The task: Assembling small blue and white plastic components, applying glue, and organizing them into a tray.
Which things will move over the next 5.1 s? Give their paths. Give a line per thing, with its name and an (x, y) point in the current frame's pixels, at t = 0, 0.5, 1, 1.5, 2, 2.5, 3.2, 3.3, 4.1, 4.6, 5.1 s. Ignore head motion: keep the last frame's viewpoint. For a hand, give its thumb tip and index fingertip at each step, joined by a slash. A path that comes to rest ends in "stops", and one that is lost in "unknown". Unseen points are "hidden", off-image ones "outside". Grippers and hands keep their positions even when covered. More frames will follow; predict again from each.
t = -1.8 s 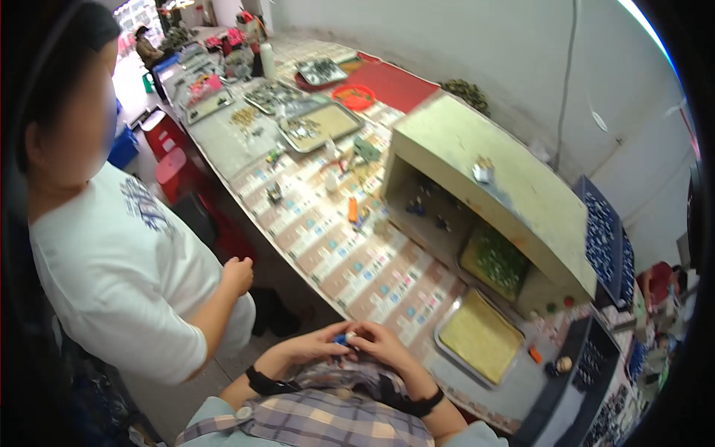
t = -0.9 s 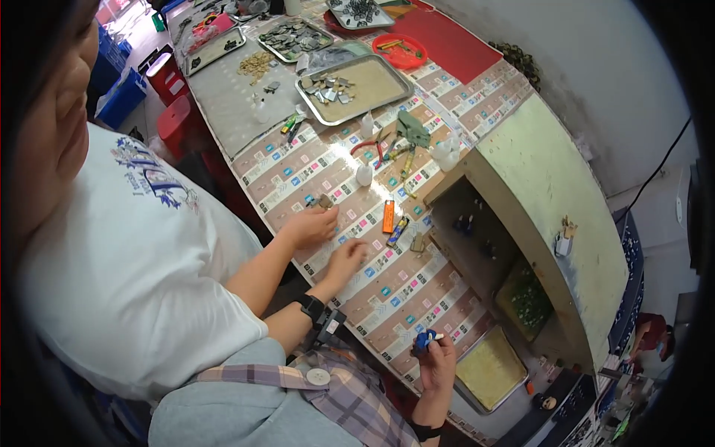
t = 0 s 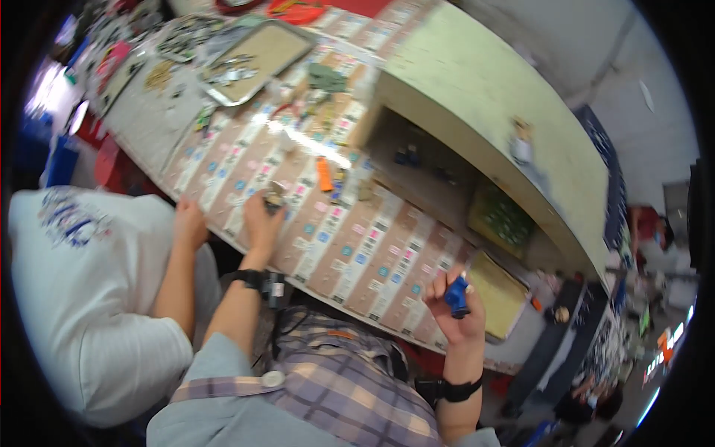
blue and white figurine body: (457, 295) (452, 306) (447, 319) (440, 334) (407, 329) (407, 350) (410, 362) (411, 362) (404, 381) (405, 381) (396, 387)
small grey toy wheelchair: (273, 199) (371, 230) (422, 310) (406, 332) (389, 345) (390, 370) (398, 380) (399, 379) (396, 388) (398, 389) (389, 392)
left hand: (281, 208)/(263, 192) (347, 224)/(347, 190) (385, 315)/(390, 254) (383, 336)/(411, 292) (369, 341)/(409, 299) (370, 355)/(423, 334) (374, 371)/(431, 349) (373, 373)/(429, 347) (375, 400)/(430, 374) (377, 388)/(432, 357) (383, 400)/(427, 370)

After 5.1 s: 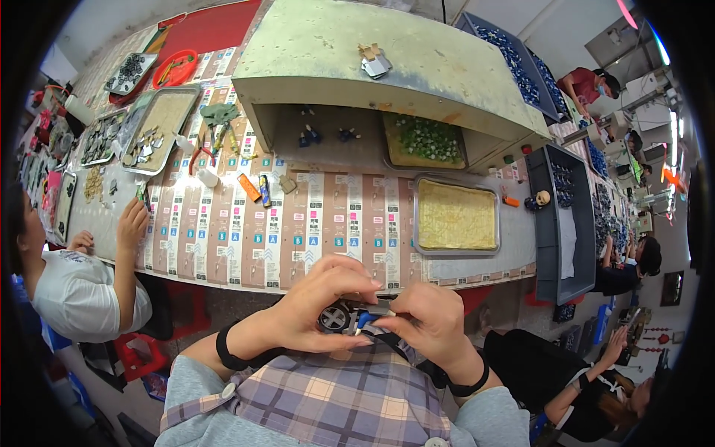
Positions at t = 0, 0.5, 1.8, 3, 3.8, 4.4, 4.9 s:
blue and white figurine body: (366, 321) (367, 325) (381, 322) (346, 313) (290, 241) (289, 237) (317, 249)
small grey toy wheelchair: (340, 317) (341, 321) (357, 322) (327, 313) (283, 247) (282, 244) (306, 254)
red plastic stool: (475, 299) (475, 299) (475, 299) (475, 299) (475, 299) (452, 301) (370, 335)
left hand: (364, 340)/(378, 286) (366, 343)/(378, 277) (381, 347)/(399, 278) (354, 327)/(341, 272) (292, 247)/(281, 229) (290, 241)/(282, 227) (317, 253)/(309, 235)
right hand: (376, 322)/(395, 312) (375, 329)/(395, 319) (387, 324)/(406, 313) (363, 317)/(374, 308) (437, 310)/(426, 302) (434, 322)/(427, 309) (363, 359)/(358, 348)

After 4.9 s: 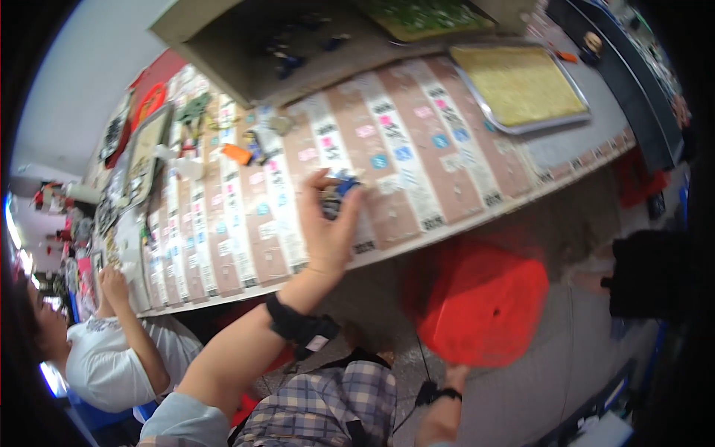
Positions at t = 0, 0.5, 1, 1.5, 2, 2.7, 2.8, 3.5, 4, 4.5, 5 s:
blue and white figurine body: (347, 187) (367, 192) (336, 203) (311, 202) (320, 192) (293, 195) (288, 199) (236, 223) (201, 242) (203, 233) (199, 242)
small grey toy wheelchair: (332, 201) (357, 198) (330, 195) (303, 200) (314, 200) (289, 201) (286, 206) (235, 232) (201, 254) (204, 242) (194, 251)
red plastic stool: (483, 302) (431, 360) (467, 311) hidden hidden hidden hidden hidden hidden hidden hidden
white plastic glue bottle: (188, 169) (188, 169) (188, 169) (188, 169) (188, 169) (188, 169) (188, 169) (188, 169) (215, 163) (398, 114) (366, 153)
left hand: (349, 193)/(326, 171) (375, 201)/(347, 176) (334, 187)/(336, 187) (300, 184)/(329, 185) (307, 171)/(335, 175) (300, 194)/(296, 178) (298, 195)/(289, 178) (241, 223)/(232, 211) (206, 238)/(199, 236) (207, 230)/(202, 228) (197, 243)/(195, 238)
right hand: (479, 338)/(470, 326) (484, 337)/(513, 332) (469, 336)/(499, 313) (488, 274)/(491, 266) (435, 253)/(435, 246) (492, 243)/(496, 230) (497, 252)/(503, 240) (175, 136)/(180, 133) (211, 174)/(217, 157) (366, 138)/(372, 120) (315, 262)/(309, 214)

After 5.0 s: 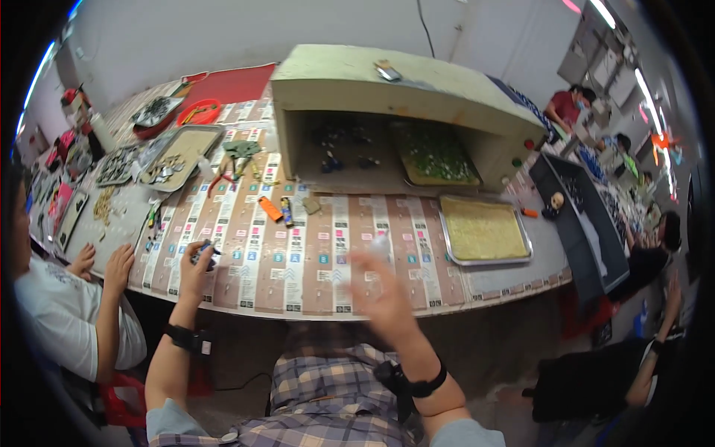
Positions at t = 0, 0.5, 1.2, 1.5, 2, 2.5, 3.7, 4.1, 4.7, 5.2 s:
blue and white figurine body: (209, 251) (190, 245) (355, 295) (366, 315) (358, 315) (381, 281) (384, 274) (378, 276) (372, 270) (372, 270)
small grey toy wheelchair: (201, 256) (185, 251) (332, 304) (350, 335) (348, 337) (340, 329) (330, 323) (328, 320) (323, 320) (319, 316)
white plastic glue bottle: (374, 250) (383, 246) (383, 246) (383, 246) (383, 246) (383, 246) (383, 246) (383, 246) (383, 246) (417, 259)
left hand: (208, 251)/(206, 246) (197, 250)/(194, 241) (354, 312)/(342, 283) (375, 353)/(364, 306) (372, 355)/(362, 307) (356, 355)/(351, 303) (318, 337)/(339, 299) (310, 330)/(331, 298) (311, 333)/(326, 295) (320, 338)/(318, 291)
right hand: (338, 299)/(345, 272) outside (393, 374)/(381, 357) (379, 334)/(379, 307) (374, 335)/(380, 323) (412, 294)/(418, 288) (411, 281)/(413, 278) (405, 283)/(407, 279) (401, 256)/(412, 240) (405, 267)/(413, 248)

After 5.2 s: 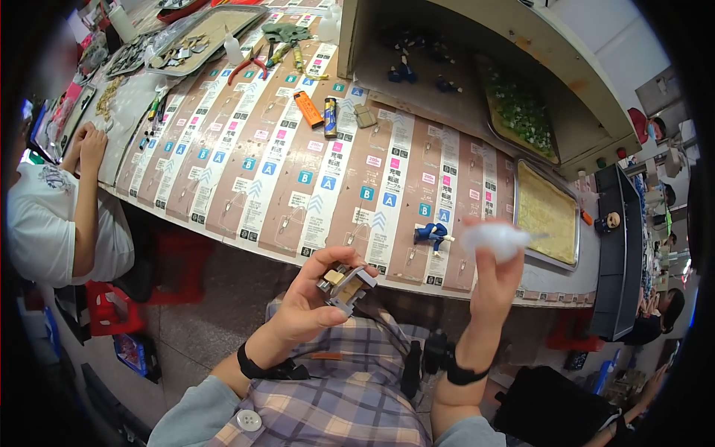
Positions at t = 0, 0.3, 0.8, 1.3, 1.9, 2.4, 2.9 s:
small grey toy wheelchair: (346, 287) (355, 291) (358, 300) stops
white plastic glue bottle: (495, 241) (480, 308) (466, 330) (448, 326) (447, 327) (448, 327) (458, 330)
left hand: (342, 321)/(351, 248) (353, 327)/(356, 249) (353, 333)/(360, 253) stops
right hand: (477, 247)/(487, 220) (466, 332)/(485, 293) (466, 358)/(485, 307) (444, 347)/(467, 303) (444, 348)/(468, 304) (445, 348)/(466, 304) (472, 354)/(477, 311)

